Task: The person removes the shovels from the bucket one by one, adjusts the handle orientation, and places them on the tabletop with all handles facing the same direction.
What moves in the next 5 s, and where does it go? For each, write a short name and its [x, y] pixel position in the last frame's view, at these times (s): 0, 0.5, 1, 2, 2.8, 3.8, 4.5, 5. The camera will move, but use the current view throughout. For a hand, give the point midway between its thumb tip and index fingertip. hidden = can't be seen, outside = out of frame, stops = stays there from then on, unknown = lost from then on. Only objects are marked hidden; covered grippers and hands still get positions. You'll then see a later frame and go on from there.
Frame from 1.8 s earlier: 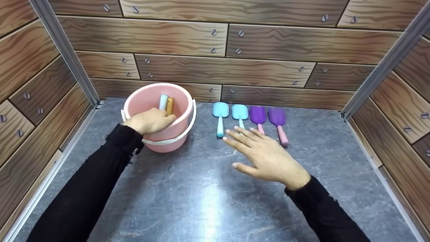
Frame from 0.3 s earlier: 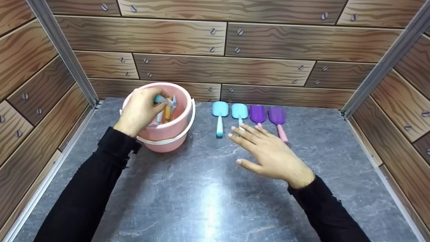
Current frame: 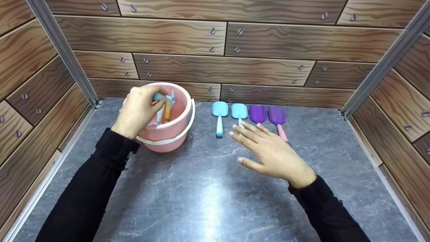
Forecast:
light blue toy trowel: [166, 98] [166, 91] [171, 83] [192, 92] [215, 117] [230, 141] [238, 141] [247, 144]
left hand: [175, 102] [174, 97] [178, 96] [193, 106] [211, 125] [229, 147] [235, 146] [236, 142]
right hand: [240, 148] [241, 147] [242, 147] [244, 139] [241, 137] [236, 145] [245, 144] [255, 147]

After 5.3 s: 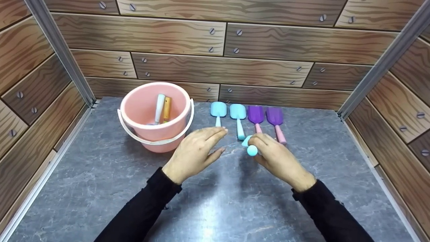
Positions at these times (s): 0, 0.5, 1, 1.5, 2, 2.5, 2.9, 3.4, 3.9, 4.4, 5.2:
light blue toy trowel: [250, 146] [244, 156] [241, 161] [242, 168] [239, 172] [239, 173] [243, 177] stops
left hand: [232, 143] [230, 146] [231, 150] [233, 154] [233, 155] [233, 155] [231, 152] [226, 145] [217, 136] [205, 127] [191, 118]
right hand: [256, 152] [249, 161] [247, 168] [247, 176] [247, 180] [248, 182] [247, 166] [250, 148] [246, 150] [240, 155] [233, 162]

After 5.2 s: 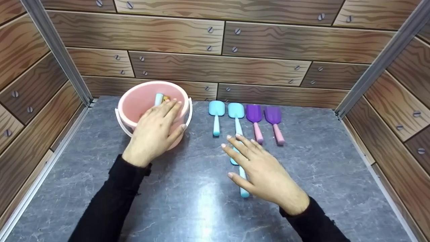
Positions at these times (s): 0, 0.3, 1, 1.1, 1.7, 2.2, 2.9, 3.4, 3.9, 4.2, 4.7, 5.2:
light blue toy trowel: [159, 99] [159, 99] [159, 99] [159, 99] [160, 115] [159, 115] [160, 115] [159, 113] [156, 112] [156, 114] [155, 114] [159, 110]
left hand: [190, 118] [187, 115] [180, 100] [178, 101] [170, 106] [169, 106] [170, 106] [167, 101] [164, 100] [162, 108] [161, 109] [166, 103]
right hand: [232, 161] [231, 163] [226, 166] stops

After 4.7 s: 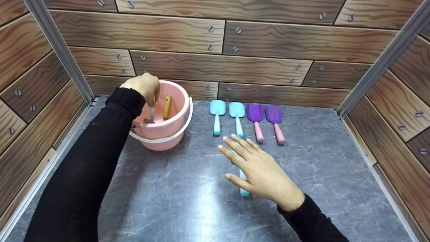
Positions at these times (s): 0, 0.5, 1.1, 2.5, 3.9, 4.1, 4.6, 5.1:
light blue toy trowel: [151, 112] [156, 107] [156, 104] [160, 100] [179, 79] [183, 81] [192, 88] [203, 99]
left hand: [161, 108] [166, 102] [166, 98] [167, 96] [182, 91] [184, 94] [193, 102] [200, 115]
right hand: [229, 162] [230, 160] [234, 155] [238, 154] [242, 150] [243, 149] [247, 144] [249, 139]

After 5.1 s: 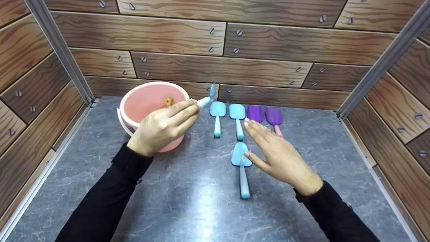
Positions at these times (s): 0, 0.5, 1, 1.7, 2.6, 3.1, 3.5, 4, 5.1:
light blue toy trowel: [205, 101] [214, 114] [227, 125] [236, 143] [254, 147] [263, 141] [270, 146] [270, 154] [267, 165]
left hand: [202, 116] [210, 129] [219, 141] [230, 154] [237, 156] [233, 154] [232, 153] [231, 156] [231, 165]
right hand: [251, 141] [251, 140] [247, 144] [240, 149] [254, 149] [268, 146] [274, 152] [275, 160] [272, 171]

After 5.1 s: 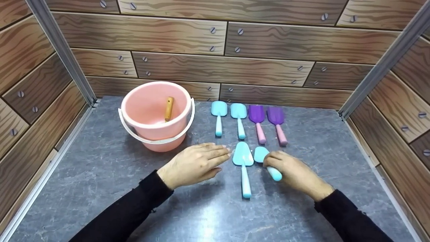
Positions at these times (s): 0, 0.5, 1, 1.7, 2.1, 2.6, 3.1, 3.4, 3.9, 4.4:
light blue toy trowel: [269, 165] [267, 168] [267, 171] [271, 181] stops
left hand: [232, 165] [231, 166] [230, 166] [221, 142] [214, 129] [206, 116] [193, 108] [183, 110] stops
right hand: [274, 171] [272, 178] [272, 179] [264, 162] [258, 158] [254, 157] [249, 158] [246, 159] [239, 163] [234, 166]

